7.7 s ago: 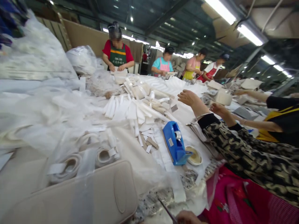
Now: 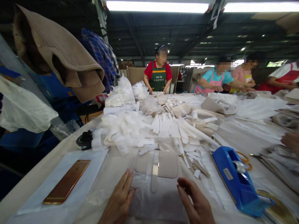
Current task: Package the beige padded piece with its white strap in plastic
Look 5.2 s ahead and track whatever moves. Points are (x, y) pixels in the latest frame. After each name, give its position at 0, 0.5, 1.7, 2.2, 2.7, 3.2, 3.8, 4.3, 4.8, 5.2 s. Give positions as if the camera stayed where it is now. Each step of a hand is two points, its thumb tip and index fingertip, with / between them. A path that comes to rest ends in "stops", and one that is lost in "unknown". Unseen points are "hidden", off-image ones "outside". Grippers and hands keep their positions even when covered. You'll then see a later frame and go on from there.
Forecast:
beige padded piece with white strap: (155, 187) (155, 175) (159, 167) (155, 161) (157, 169) (157, 180) (156, 179) (155, 185) (155, 189) (154, 194)
left hand: (132, 188)/(133, 174) (146, 150)/(148, 147) (147, 157)/(150, 153) unknown

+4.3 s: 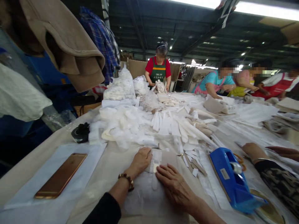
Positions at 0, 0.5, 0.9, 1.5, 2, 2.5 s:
beige padded piece with white strap: (154, 182) (154, 186) (154, 191) (154, 186) (153, 188) (154, 185)
left hand: (150, 154)/(152, 151) (152, 171)/(154, 159) (130, 176)/(128, 165) (133, 172)/(133, 167) (136, 169)/(135, 164) (135, 164)/(132, 161)
right hand: (164, 186)/(154, 175) (165, 186)/(155, 180) (186, 201)/(185, 188) (179, 209)/(184, 194) (175, 186)/(174, 174) (173, 189)/(173, 177)

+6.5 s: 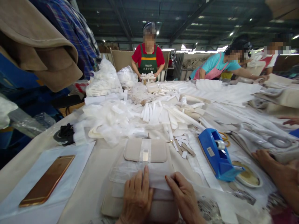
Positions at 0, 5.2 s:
beige padded piece with white strap: (144, 175) (162, 157)
translucent plastic bag: (152, 193) (188, 187)
left hand: (150, 184)/(147, 169) (167, 170)/(171, 177)

